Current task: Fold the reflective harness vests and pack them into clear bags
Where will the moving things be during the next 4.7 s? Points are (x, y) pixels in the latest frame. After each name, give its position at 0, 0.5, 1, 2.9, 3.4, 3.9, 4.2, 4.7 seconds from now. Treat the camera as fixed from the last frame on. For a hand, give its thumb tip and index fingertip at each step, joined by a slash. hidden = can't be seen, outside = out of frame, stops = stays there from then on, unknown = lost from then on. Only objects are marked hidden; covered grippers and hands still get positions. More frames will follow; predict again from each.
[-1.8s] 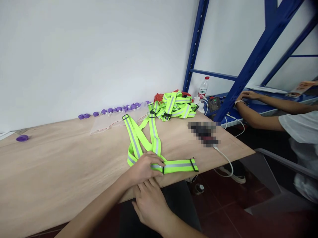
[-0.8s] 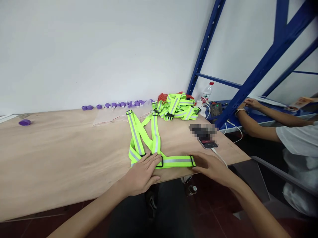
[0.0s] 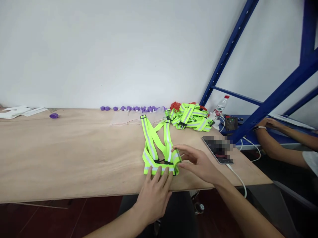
neon yellow reflective harness vest: (159, 149) (157, 145) (159, 144) hidden (158, 162) (158, 152) (160, 154) (160, 154)
left hand: (171, 191)/(174, 172) (173, 197)/(174, 176) (151, 173)/(157, 168) unknown
right hand: (176, 162)/(171, 148) (148, 175)/(142, 161) (152, 172)/(142, 158) unknown

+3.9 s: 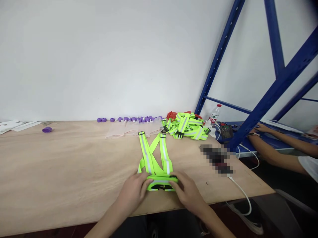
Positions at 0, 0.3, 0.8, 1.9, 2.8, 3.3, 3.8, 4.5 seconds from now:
neon yellow reflective harness vest: (157, 165) (158, 167) (159, 167) (158, 169) (161, 185) (161, 176) (160, 172) (162, 169)
left hand: (151, 178)/(152, 182) (150, 171)/(150, 176) (149, 172)/(151, 166) (147, 166)/(146, 168) (152, 211)/(157, 187) (154, 182)/(152, 184) (152, 171)/(157, 165) (165, 191)/(172, 180)
right hand: (172, 180)/(167, 176) (168, 175)/(165, 171) (168, 176)/(167, 171) (170, 186)/(165, 182) (179, 210)/(168, 198) (172, 185)/(171, 188) (168, 172)/(169, 170) (166, 147)/(163, 144)

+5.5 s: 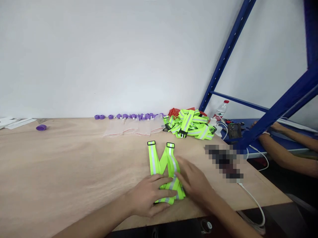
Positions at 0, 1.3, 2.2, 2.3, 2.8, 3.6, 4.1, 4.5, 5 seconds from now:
neon yellow reflective harness vest: (165, 175) (164, 191) (162, 193) (161, 194) (163, 200) (161, 186) (162, 182) stops
left hand: (170, 208)/(178, 195) (156, 215)/(162, 206) (149, 224)/(160, 204) (143, 227)/(159, 208) outside/(159, 218) (154, 188)/(156, 199) (153, 169)/(155, 171) (165, 186)/(166, 172) (168, 196)/(163, 189)
right hand: (177, 170)/(174, 157) (167, 224)/(166, 198) (167, 221)/(158, 205) (167, 227)/(159, 206) (171, 233)/(160, 220) (173, 204)/(162, 196) (170, 178)/(160, 175) (170, 190)/(160, 183) (168, 194)/(164, 184)

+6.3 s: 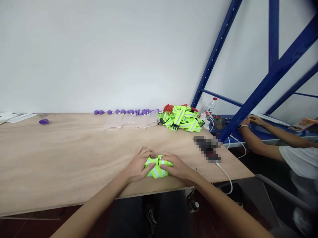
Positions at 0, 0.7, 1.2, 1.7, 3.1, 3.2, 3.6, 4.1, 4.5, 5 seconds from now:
neon yellow reflective harness vest: (158, 167) (158, 161) (156, 161) (161, 141) (168, 131) (170, 129) (171, 131) (167, 134) stops
clear plastic zip bag: (152, 119) (152, 119) (152, 119) (152, 119) (160, 114) (160, 112) (160, 116) (150, 125) (154, 117) (158, 116)
left hand: (155, 163)/(158, 159) (154, 154)/(154, 151) (154, 151)/(151, 148) (158, 130)/(158, 126) (154, 121)/(159, 116) (155, 122)/(163, 116) (163, 123)/(169, 120) (156, 127)/(150, 137) (163, 125)/(159, 125) (167, 124)/(163, 119)
right hand: (159, 164)/(159, 166) (160, 155)/(164, 157) (156, 153)/(162, 154) (159, 138)/(157, 130) (171, 126)/(169, 123) (172, 124)/(171, 122) (171, 125)/(170, 124) (168, 130)/(169, 128) (168, 128)/(168, 127) (170, 125)/(170, 124)

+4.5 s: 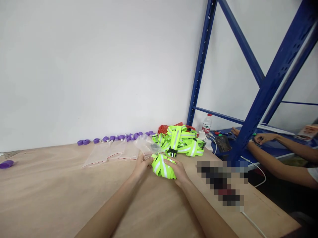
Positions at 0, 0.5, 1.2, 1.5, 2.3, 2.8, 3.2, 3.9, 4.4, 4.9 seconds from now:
neon yellow reflective harness vest: (163, 166) (163, 165) (163, 163) (163, 163) (165, 160) (166, 160) (163, 162) (158, 164) (155, 158) (149, 154)
clear plastic zip bag: (145, 145) (149, 144) (149, 147) (148, 148) (153, 147) (154, 148) (150, 151) (148, 156) (146, 154) (144, 149)
left hand: (156, 156)/(153, 155) (160, 155)/(156, 147) (160, 159)/(160, 152) (161, 160)/(164, 157) (157, 166)/(160, 168) (163, 169)/(164, 170) (155, 153)/(160, 153) (167, 163)/(163, 159) (163, 160)/(160, 157) (158, 156)/(154, 152)
right hand: (163, 160)/(163, 157) (164, 156)/(165, 152) (166, 155)/(167, 153) (167, 156)/(169, 154) (170, 155)/(170, 153) (172, 154)/(173, 154) (167, 155)/(170, 154) (166, 156)/(169, 158) (162, 160)/(167, 157) (158, 161)/(160, 157)

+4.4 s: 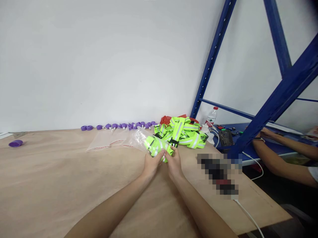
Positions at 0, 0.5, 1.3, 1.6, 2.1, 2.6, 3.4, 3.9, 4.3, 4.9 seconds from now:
neon yellow reflective harness vest: (157, 147) (151, 143) (151, 139) (152, 136) (146, 139) (150, 161) (155, 166) (156, 167) (157, 168) (158, 169)
clear plastic zip bag: (148, 143) (146, 137) (150, 138) (155, 141) (148, 142) (151, 161) (155, 163) (156, 164) (157, 165) (158, 166)
left hand: (165, 149)/(162, 146) (160, 145)/(156, 141) (157, 140)/(155, 135) (162, 146)/(158, 141) (154, 138)/(154, 138) (148, 141)/(151, 143) (156, 143)/(157, 146) (155, 143)/(155, 147) (160, 145)/(162, 145) (163, 147)/(162, 146)
right hand: (163, 149)/(169, 147) (160, 150)/(161, 147) (162, 149)/(161, 151) (160, 154)/(160, 150) (165, 150)/(170, 137) (158, 151)/(155, 146) (166, 146)/(166, 147) stops

